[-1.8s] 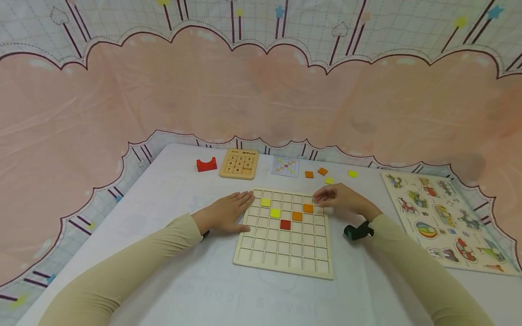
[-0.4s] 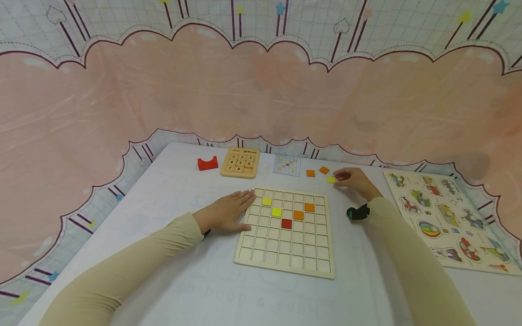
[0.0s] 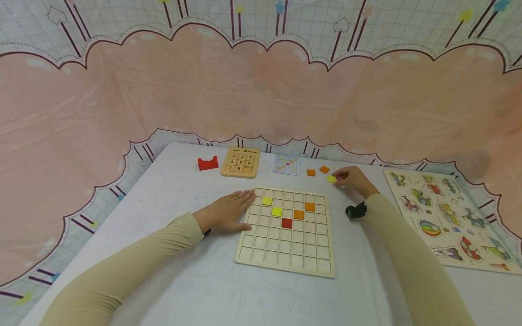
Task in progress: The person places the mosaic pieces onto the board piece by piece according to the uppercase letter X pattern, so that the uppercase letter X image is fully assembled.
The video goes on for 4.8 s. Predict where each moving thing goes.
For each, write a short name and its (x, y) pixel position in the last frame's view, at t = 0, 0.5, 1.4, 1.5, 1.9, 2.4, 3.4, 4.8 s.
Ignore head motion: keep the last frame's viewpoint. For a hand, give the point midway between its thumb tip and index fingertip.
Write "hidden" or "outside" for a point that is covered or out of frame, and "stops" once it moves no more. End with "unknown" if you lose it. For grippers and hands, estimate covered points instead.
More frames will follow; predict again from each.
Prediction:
yellow square tile: (331, 179) (332, 180) (317, 209) (315, 211) (304, 228) (299, 235) stops
right hand: (328, 180) (328, 181) (314, 211) (312, 213) (301, 229) (296, 236) (302, 220) (306, 174)

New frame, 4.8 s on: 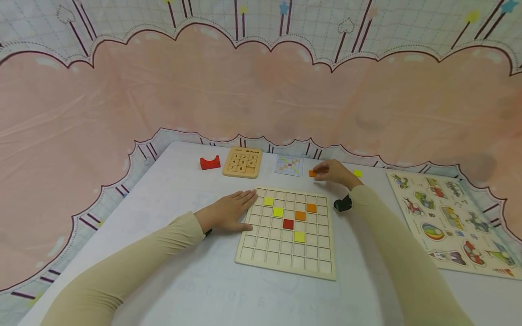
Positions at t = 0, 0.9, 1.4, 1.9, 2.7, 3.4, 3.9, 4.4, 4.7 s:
orange square tile: (312, 173) (318, 187) (319, 189) (319, 189) (314, 198) (288, 220) (278, 229) (276, 232) (276, 233)
right hand: (308, 175) (314, 187) (314, 189) (315, 190) (309, 200) (284, 222) (272, 231) stops

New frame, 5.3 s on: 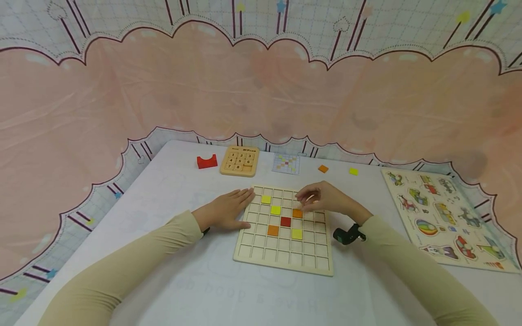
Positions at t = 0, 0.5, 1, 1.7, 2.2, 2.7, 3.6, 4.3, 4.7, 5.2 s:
orange square tile: (323, 168) (323, 168) (323, 169) (321, 174) (321, 175) (322, 175) (323, 176) (320, 182) (307, 194) (281, 218)
right hand: (293, 203) (312, 175) (320, 168) (315, 173) (317, 175) (317, 176) (318, 177) (315, 183) (303, 196) (277, 220)

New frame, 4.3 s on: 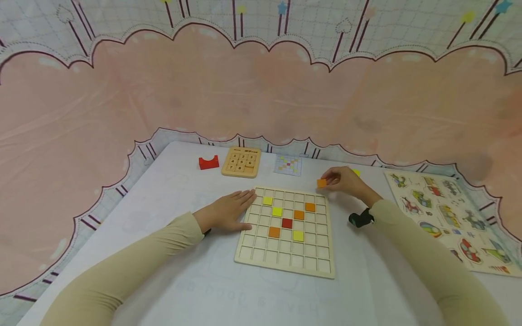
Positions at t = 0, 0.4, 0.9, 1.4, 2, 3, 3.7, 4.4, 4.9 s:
orange square tile: (321, 183) (309, 195) (282, 219) (266, 234) (261, 239) stops
right hand: (317, 185) (304, 197) (278, 221) (262, 236) (257, 240) (257, 240) (289, 212) (336, 174) (352, 167)

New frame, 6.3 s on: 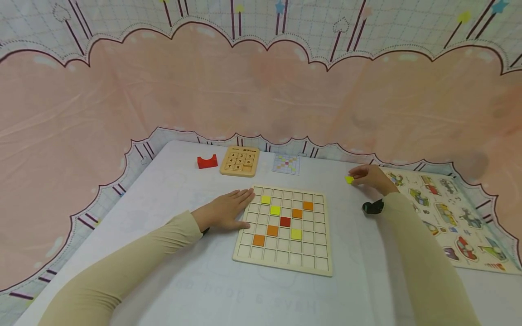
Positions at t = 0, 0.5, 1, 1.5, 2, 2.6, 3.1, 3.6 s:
yellow square tile: (349, 179) (348, 180) (345, 182) (341, 191) (326, 211) (311, 239) (310, 244) (309, 247)
right hand: (344, 178) (343, 181) (341, 183) (336, 193) (321, 212) (306, 240) (306, 246) (304, 247)

